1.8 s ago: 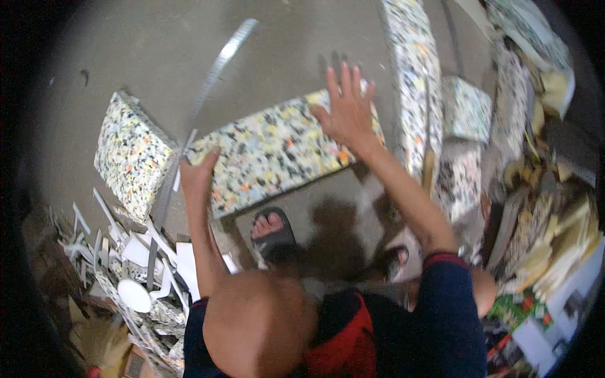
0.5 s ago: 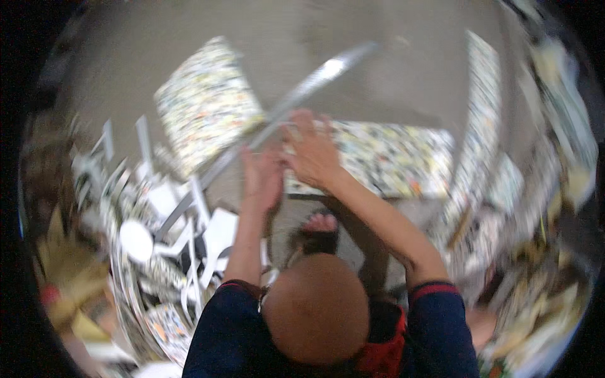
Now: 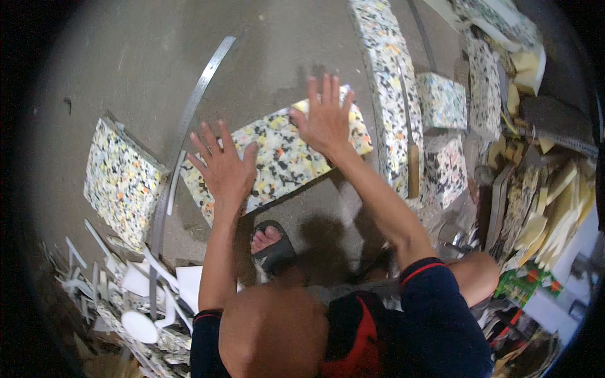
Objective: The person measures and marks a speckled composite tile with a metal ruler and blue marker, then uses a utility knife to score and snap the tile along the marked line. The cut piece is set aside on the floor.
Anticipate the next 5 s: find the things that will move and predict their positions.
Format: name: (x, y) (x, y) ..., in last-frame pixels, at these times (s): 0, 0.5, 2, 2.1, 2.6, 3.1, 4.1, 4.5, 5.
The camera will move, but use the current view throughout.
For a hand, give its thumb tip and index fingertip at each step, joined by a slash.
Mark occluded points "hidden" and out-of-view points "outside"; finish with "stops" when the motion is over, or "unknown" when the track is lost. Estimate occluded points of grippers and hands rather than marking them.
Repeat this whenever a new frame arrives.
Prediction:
rectangular speckled foam block: (276, 157) (287, 147) (490, 82) (498, 86) stops
square speckled foam tile: (125, 184) (125, 184) (125, 184) (125, 184) (116, 191) (122, 182) (260, 131) stops
long metal ruler: (178, 146) (178, 146) (178, 146) (178, 146) (178, 146) (178, 146) (178, 146) (178, 146) (168, 170)
long wooden-handled knife: (411, 140) (411, 140) (411, 140) (411, 140) (405, 137) (345, 143) (362, 147) stops
left hand: (249, 145)/(218, 123) (239, 146)/(220, 140) (210, 248)/(196, 233) (215, 245)/(199, 231) (173, 209)/(142, 198) (149, 203)/(132, 193) (226, 172)/(201, 168) (213, 168)/(204, 163) (167, 164)/(161, 168)
right hand: (287, 109)/(308, 74) (320, 110)/(339, 106) (498, 115)/(485, 123) (507, 127)/(491, 127) (395, 153)/(411, 141) (354, 174)/(364, 162) (358, 169)/(371, 160) (326, 144)/(344, 136) (332, 160)/(349, 148)

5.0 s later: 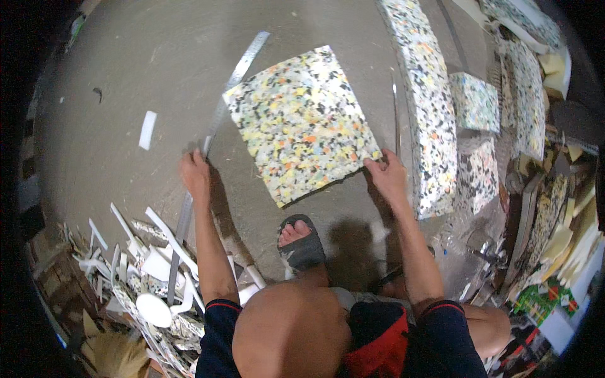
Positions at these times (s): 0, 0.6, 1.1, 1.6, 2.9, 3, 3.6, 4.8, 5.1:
long metal ruler: (202, 156) (159, 135) (224, 146) (226, 139) (211, 132) (211, 136) (232, 141) stops
blue marker pen: hidden hidden hidden hidden hidden hidden (454, 244) (324, 168) (319, 148)
blue marker cap: hidden hidden hidden hidden hidden hidden hidden (309, 193) (310, 179)
left hand: (201, 150)/(195, 154) (151, 141)/(151, 149) (216, 145)/(207, 152) (210, 146)/(203, 154) (201, 122)/(196, 119) (201, 125)/(197, 122) (274, 164)/(267, 160) (311, 199)/(305, 200) (307, 193)/(304, 195)
right hand: (369, 162)/(387, 151) (358, 161)/(374, 150) (379, 158)/(383, 153) (399, 172)/(401, 169) (414, 252)/(418, 247) (420, 253)/(426, 249) (443, 244)/(450, 239) (315, 172)/(316, 183) (312, 150)/(315, 158)

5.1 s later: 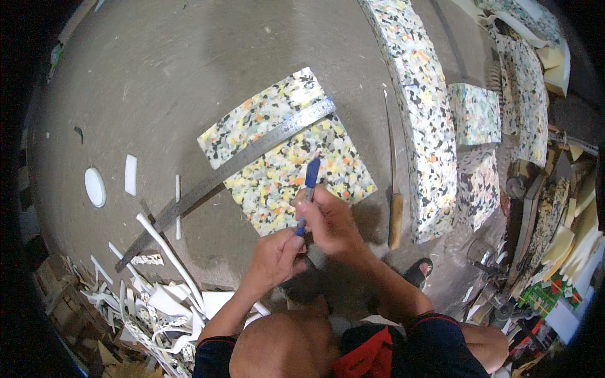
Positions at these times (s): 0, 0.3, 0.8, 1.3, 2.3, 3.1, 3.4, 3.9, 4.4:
long metal ruler: (216, 177) (216, 177) (216, 177) (216, 177) (213, 175) (203, 163) (205, 165) (200, 170) (206, 171)
blue marker pen: (307, 194) (302, 217) (311, 195) (330, 215) (400, 180) (371, 170) (372, 162) (289, 95) (249, 101)
blue marker cap: (301, 229) (296, 224) (289, 217) (307, 243) (178, 179) (165, 171) (169, 169) (173, 166) (175, 167)
left hand: (299, 241)/(296, 240) (292, 225)/(284, 199) (295, 224)/(286, 220) (310, 248)/(309, 253) (197, 182)/(180, 187) (187, 173)/(167, 174) (190, 170)/(171, 178) (196, 169)/(179, 178) (197, 172)/(180, 180)
right hand: (299, 203)/(304, 208) (308, 225)/(305, 219) (309, 197)/(305, 198) (317, 219)/(318, 220) (390, 180)/(385, 168) (364, 170)/(357, 161) (359, 162)/(356, 153) (272, 110)/(271, 107) (236, 117)/(240, 116)

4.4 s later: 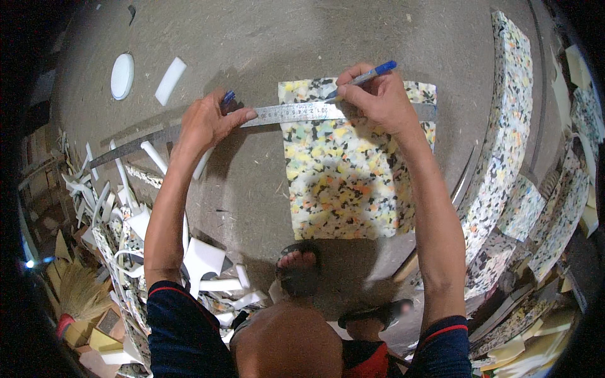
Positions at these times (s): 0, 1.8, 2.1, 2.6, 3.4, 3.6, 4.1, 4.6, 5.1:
long metal ruler: (257, 116) (455, 163) (467, 161) (473, 167) (464, 173) (462, 175) (465, 175) (465, 170) (278, 150)
blue marker pen: (362, 79) (499, 265) (492, 255) (493, 255) (493, 258) (492, 258) (492, 257) (493, 252) (498, 258)
blue marker cap: (228, 97) (476, 161) (489, 165) (493, 166) (489, 174) (488, 177) (485, 175) (487, 173) (246, 138)
left hand: (252, 116)/(226, 114) (473, 185)/(453, 160) (489, 186)/(476, 163) (492, 187)/(480, 165) (487, 194)/(475, 174) (488, 196)/(475, 176) (486, 194)/(473, 173) (488, 193)/(474, 171) (284, 157)/(246, 147)
right hand: (340, 87)/(341, 88) (503, 262)/(510, 264) (493, 250)/(505, 252) (493, 250)/(506, 252) (492, 251)/(505, 253) (492, 251)/(505, 253) (493, 250)/(504, 253) (494, 247)/(505, 250) (500, 249)/(511, 251)

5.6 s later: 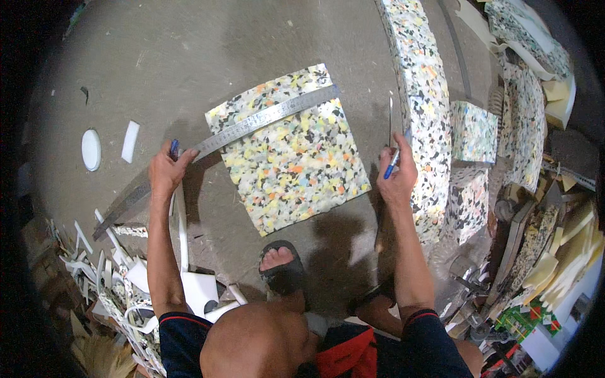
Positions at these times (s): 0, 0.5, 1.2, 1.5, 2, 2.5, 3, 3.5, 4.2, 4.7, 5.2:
long metal ruler: (203, 148) (203, 146) (199, 149) (197, 149) (200, 150) (199, 150) (200, 149) (197, 151) (232, 202) (226, 204) (220, 208)
blue marker pen: (394, 159) (375, 156) (359, 109) (279, 83) (254, 93) (255, 96) (256, 95) (254, 90) (377, 171) (367, 167) (305, 161)
blue marker cap: (174, 147) (172, 143) (172, 143) (176, 140) (179, 140) (179, 140) (179, 140) (178, 141) (199, 203) (198, 202) (204, 196)
left hand: (192, 150)/(174, 156) (190, 145)/(173, 151) (192, 148)/(177, 157) (195, 146)/(178, 153) (199, 147)/(181, 154) (198, 148)/(182, 154) (198, 148)/(182, 153) (198, 148)/(180, 156) (217, 205)/(198, 208) (219, 204)/(199, 206) (226, 204)/(205, 208)
right hand: (386, 154)/(398, 135) (365, 154)/(375, 134) (346, 104)/(343, 92) (262, 97)/(264, 93) (240, 106)/(243, 107) (239, 110)/(244, 109) (240, 108)/(244, 109) (241, 100)/(244, 101) (366, 164)/(374, 150) (359, 162)/(365, 145) (291, 168)/(287, 160)

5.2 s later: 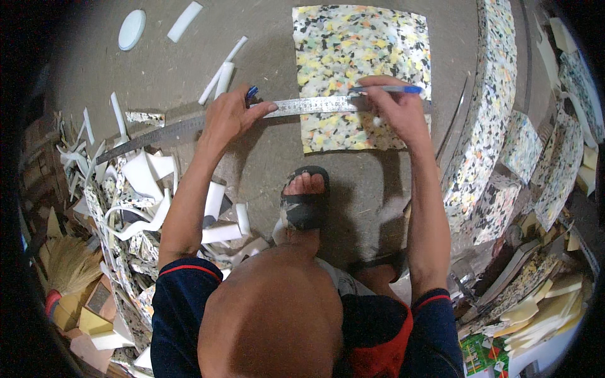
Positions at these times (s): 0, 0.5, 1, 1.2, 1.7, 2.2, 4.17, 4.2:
square speckled foam tile: (362, 77) (362, 77) (362, 77) (362, 77) (362, 77) (363, 74) (409, 102) (409, 105)
long metal ruler: (265, 111) (266, 110) (267, 110) (266, 111) (267, 115) (263, 129) (188, 108) (190, 109)
blue marker pen: (386, 90) (359, 82) (356, 82) (357, 82) (362, 83) (447, 136) (484, 196) (486, 197)
blue marker cap: (251, 93) (253, 92) (254, 92) (253, 94) (252, 99) (271, 108) (120, 143) (120, 145)
left hand: (274, 108)/(246, 107) (275, 108)/(248, 106) (276, 107)/(249, 105) (275, 108)/(250, 106) (273, 113)/(247, 109) (292, 132)/(261, 117) (135, 132)/(125, 151) (134, 133)/(126, 152)
right hand: (370, 91)/(366, 82) (339, 89)/(341, 89) (338, 88)/(340, 88) (337, 87)/(341, 88) (344, 87)/(347, 89) (435, 121)/(452, 112) (459, 188)/(483, 161) (461, 190)/(485, 161)

